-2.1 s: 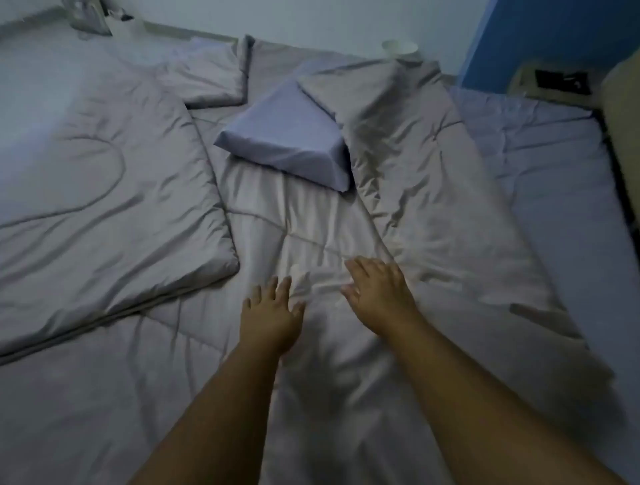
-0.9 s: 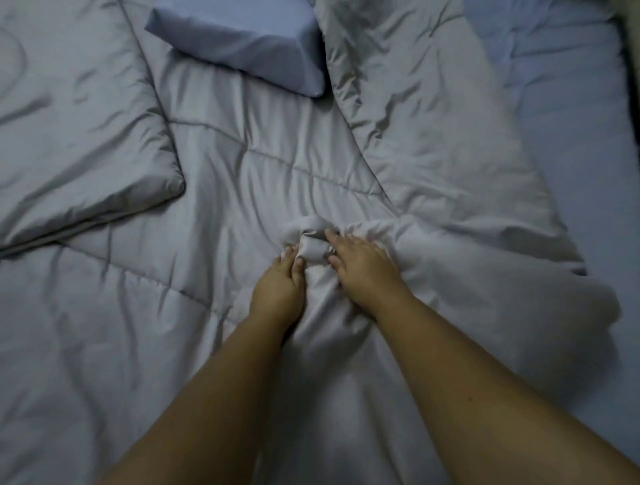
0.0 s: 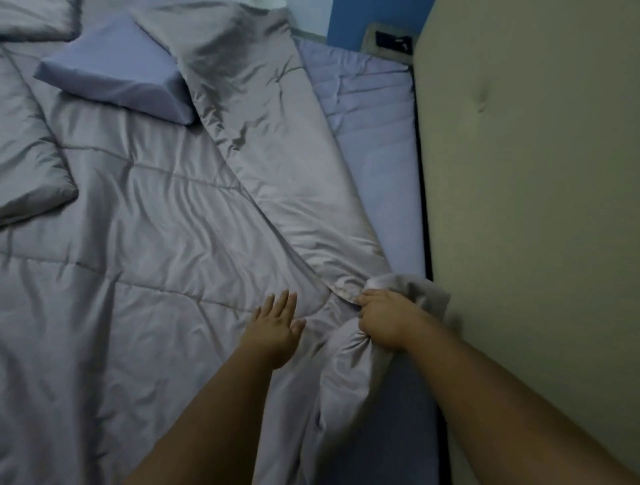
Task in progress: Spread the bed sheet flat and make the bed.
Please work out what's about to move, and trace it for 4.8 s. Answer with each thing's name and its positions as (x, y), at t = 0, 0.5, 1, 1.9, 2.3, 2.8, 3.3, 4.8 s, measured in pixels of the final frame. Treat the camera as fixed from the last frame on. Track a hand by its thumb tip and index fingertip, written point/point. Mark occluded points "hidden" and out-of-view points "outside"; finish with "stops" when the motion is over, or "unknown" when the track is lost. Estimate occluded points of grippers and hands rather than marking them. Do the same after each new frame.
grey quilted comforter: (140, 205) (218, 250) (105, 145) stops
left hand: (302, 315)/(291, 290) (353, 340)/(342, 310) (349, 340)/(341, 312) (351, 309)/(344, 284) (350, 310)/(343, 285) (361, 315)/(352, 290) (368, 343)/(360, 314) (364, 311)/(356, 279)
right hand: (366, 320)/(361, 315) (444, 443)/(444, 431) (398, 405)/(395, 405) (392, 295)/(402, 278) (399, 300)/(410, 289) (406, 345)/(413, 331) (412, 396)/(420, 379) (384, 320)/(389, 308)

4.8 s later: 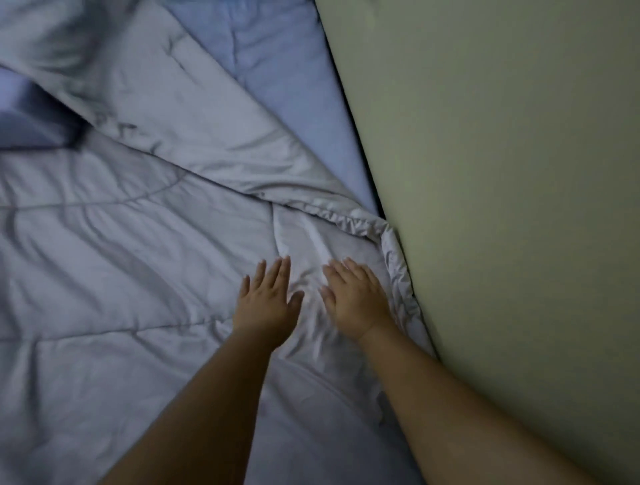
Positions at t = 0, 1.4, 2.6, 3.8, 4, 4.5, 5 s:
left hand: (300, 287)/(284, 255) outside outside unknown
right hand: (324, 289)/(329, 274) outside outside unknown

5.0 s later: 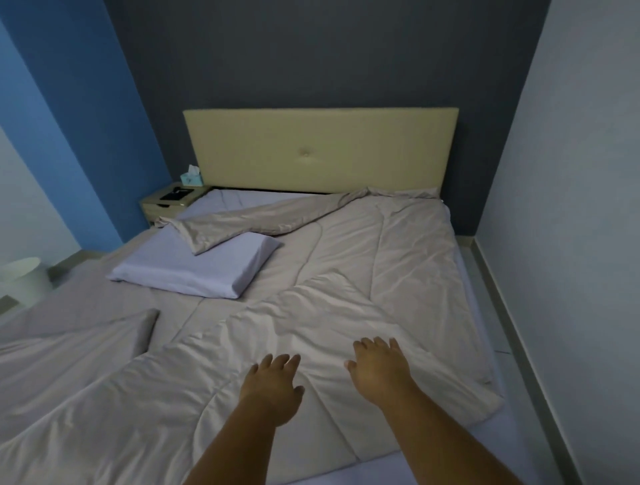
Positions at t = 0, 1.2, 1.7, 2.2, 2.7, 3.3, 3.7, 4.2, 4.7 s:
grey quilted comforter: (280, 290) (302, 303) (299, 302) (280, 308) (247, 350) (265, 397) (276, 406) (265, 386) (269, 414)
left hand: (304, 382)/(298, 348) (299, 326)/(300, 324) (294, 325)/(293, 324) (282, 358)/(283, 354) outside outside outside outside outside
right hand: (348, 355)/(356, 340) (350, 327)/(352, 325) (356, 331)/(355, 324) (366, 363)/(362, 356) outside outside outside outside outside

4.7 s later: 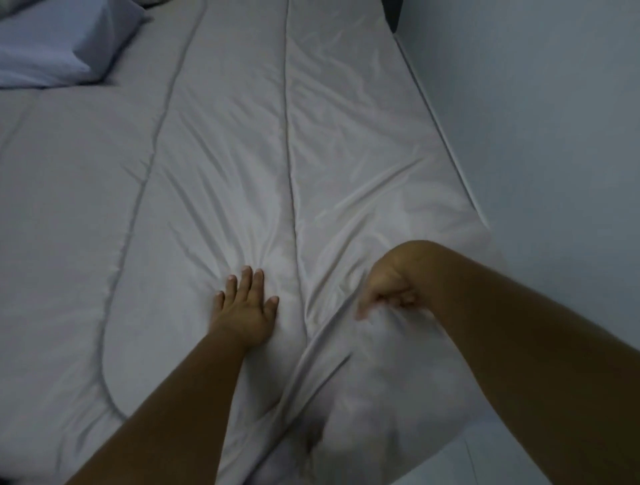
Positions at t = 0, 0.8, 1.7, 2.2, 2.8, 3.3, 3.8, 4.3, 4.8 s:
grey quilted comforter: (170, 150) (178, 120) (178, 120) (178, 120) (178, 120) (178, 120) (178, 120) (178, 120) (177, 143)
left hand: (273, 295)/(257, 268) (306, 290)/(284, 265) (392, 299)/(377, 268) (362, 311)/(345, 271) unknown
right hand: (360, 316)/(381, 326) (463, 293)/(485, 275) (479, 302)/(504, 283) (484, 315)/(500, 296) outside unknown

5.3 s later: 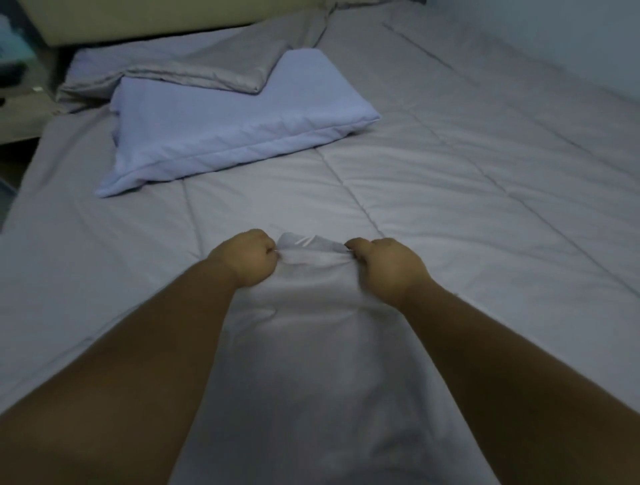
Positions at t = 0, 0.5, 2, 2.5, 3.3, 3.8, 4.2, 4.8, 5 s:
grey quilted comforter: (410, 170) (399, 211) (339, 281) stops
left hand: (273, 249)/(272, 252) (262, 435)/(261, 415) outside outside outside (99, 456)/(118, 412) (81, 373)/(105, 340) (82, 308)/(103, 282) (71, 290)/(95, 267)
right hand: (364, 261)/(346, 241) (377, 458)/(345, 427) outside outside outside outside outside outside/(26, 379) outside

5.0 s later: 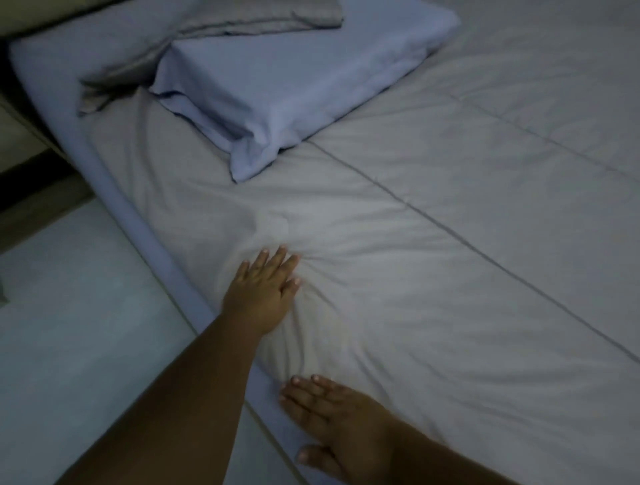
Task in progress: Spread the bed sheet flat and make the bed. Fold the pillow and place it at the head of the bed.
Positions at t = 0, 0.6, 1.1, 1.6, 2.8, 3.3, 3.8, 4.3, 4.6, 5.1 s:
grey quilted comforter: (500, 160) (500, 160) (500, 160) (500, 160) (430, 20) outside outside outside outside outside
left hand: (296, 277)/(294, 250) (192, 93)/(191, 68) (179, 20)/outside (217, 8)/outside outside outside outside (33, 36)/(39, 38) (86, 11)/(102, 6) (67, 23)/(72, 15)
right hand: (298, 443)/(289, 395) (225, 79)/(247, 60) (224, 5)/outside outside outside outside outside (108, 38)/(129, 39) (111, 39)/(131, 38) (113, 40)/(131, 36)

